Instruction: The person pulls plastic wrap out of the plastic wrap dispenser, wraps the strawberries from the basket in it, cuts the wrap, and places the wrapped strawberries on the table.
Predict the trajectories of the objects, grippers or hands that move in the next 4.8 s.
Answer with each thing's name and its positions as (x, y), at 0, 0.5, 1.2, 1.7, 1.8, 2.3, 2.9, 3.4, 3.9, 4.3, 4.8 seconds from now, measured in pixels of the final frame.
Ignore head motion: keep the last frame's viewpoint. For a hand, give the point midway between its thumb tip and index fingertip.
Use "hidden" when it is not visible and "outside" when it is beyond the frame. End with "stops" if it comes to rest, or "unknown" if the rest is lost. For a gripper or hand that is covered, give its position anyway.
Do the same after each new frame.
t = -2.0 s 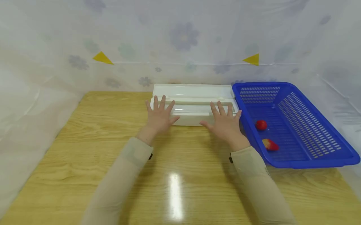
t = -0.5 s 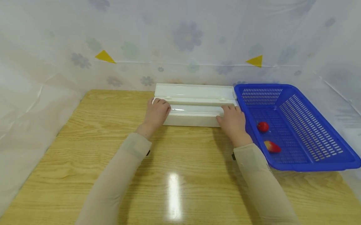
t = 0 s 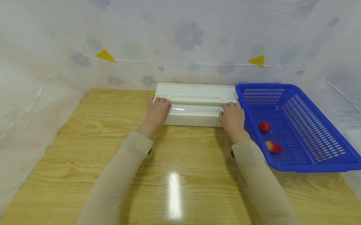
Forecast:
left hand: (172, 107) (171, 105) (171, 104) (170, 101) (170, 101) (169, 98) (168, 97) (168, 97) (167, 100) (166, 102) (166, 109)
right hand: (223, 108) (228, 108) (231, 106) (233, 103) (234, 102) (235, 99) (238, 98) (241, 97) (245, 101) (247, 102) (248, 109)

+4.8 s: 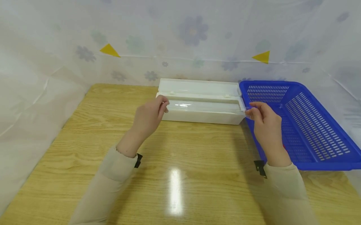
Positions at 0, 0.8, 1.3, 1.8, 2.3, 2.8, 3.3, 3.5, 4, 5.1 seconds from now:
clear plastic wrap sheet: (205, 109) (204, 122) (204, 125) (204, 128) (203, 133) (203, 135) (202, 138) stops
left hand: (170, 105) (169, 133) (167, 139) (165, 143) (166, 154) (170, 158) (168, 165) (168, 165) (163, 169) (165, 163)
right hand: (253, 106) (251, 135) (253, 139) (254, 146) (246, 156) (239, 164) (236, 171) (235, 172) (235, 179) (237, 177)

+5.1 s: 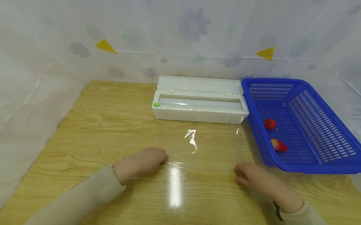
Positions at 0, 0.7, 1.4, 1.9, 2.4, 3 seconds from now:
round red strawberry: (270, 124) (270, 124) (270, 124) (269, 124) (270, 125) (279, 107)
right hand: (238, 179) (280, 130) (274, 120) (273, 126) (273, 126) (280, 111)

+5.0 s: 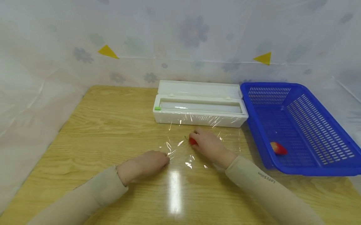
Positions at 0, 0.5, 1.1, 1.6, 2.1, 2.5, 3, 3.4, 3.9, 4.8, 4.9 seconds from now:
clear plastic wrap sheet: (199, 138) (197, 134) (199, 131) stops
left hand: (166, 167) (164, 158) (167, 140) (166, 133) (165, 131) (173, 138) (192, 146) (191, 141) (191, 138) stops
right hand: (193, 143) (191, 142) (191, 150) (193, 144) (195, 141) (195, 141) (196, 139) (197, 136) (199, 137) (209, 134) (204, 135)

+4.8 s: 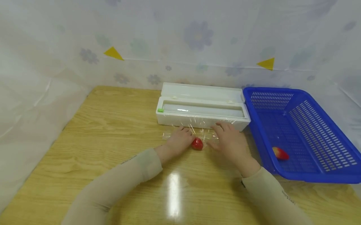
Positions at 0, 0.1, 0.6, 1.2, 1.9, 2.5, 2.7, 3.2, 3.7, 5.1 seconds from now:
round red strawberry: (197, 144) (198, 144) (197, 142) (197, 142) (198, 139) (198, 133) (199, 131) stops
clear plastic wrap sheet: (200, 133) (200, 132) (199, 131) (198, 130) (198, 128) (198, 125) stops
left hand: (193, 140) (193, 140) (193, 139) (194, 139) (194, 138) (194, 130) (191, 128) (190, 130) (190, 128) (181, 124)
right hand: (211, 137) (206, 138) (204, 144) (205, 146) (203, 143) (203, 134) (205, 132) (205, 131) (205, 136) (208, 132)

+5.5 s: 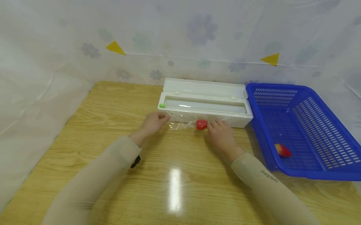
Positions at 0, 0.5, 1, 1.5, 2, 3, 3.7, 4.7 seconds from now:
clear plastic wrap sheet: (201, 120) (202, 120) (201, 119) (188, 119) stops
green slide cutter: (162, 106) (162, 106) (162, 106) (162, 106) (162, 106) (164, 106) (166, 106) (177, 107)
right hand: (211, 128) (212, 128) (212, 128) (205, 114) (172, 106) (168, 108) (170, 108) (180, 108)

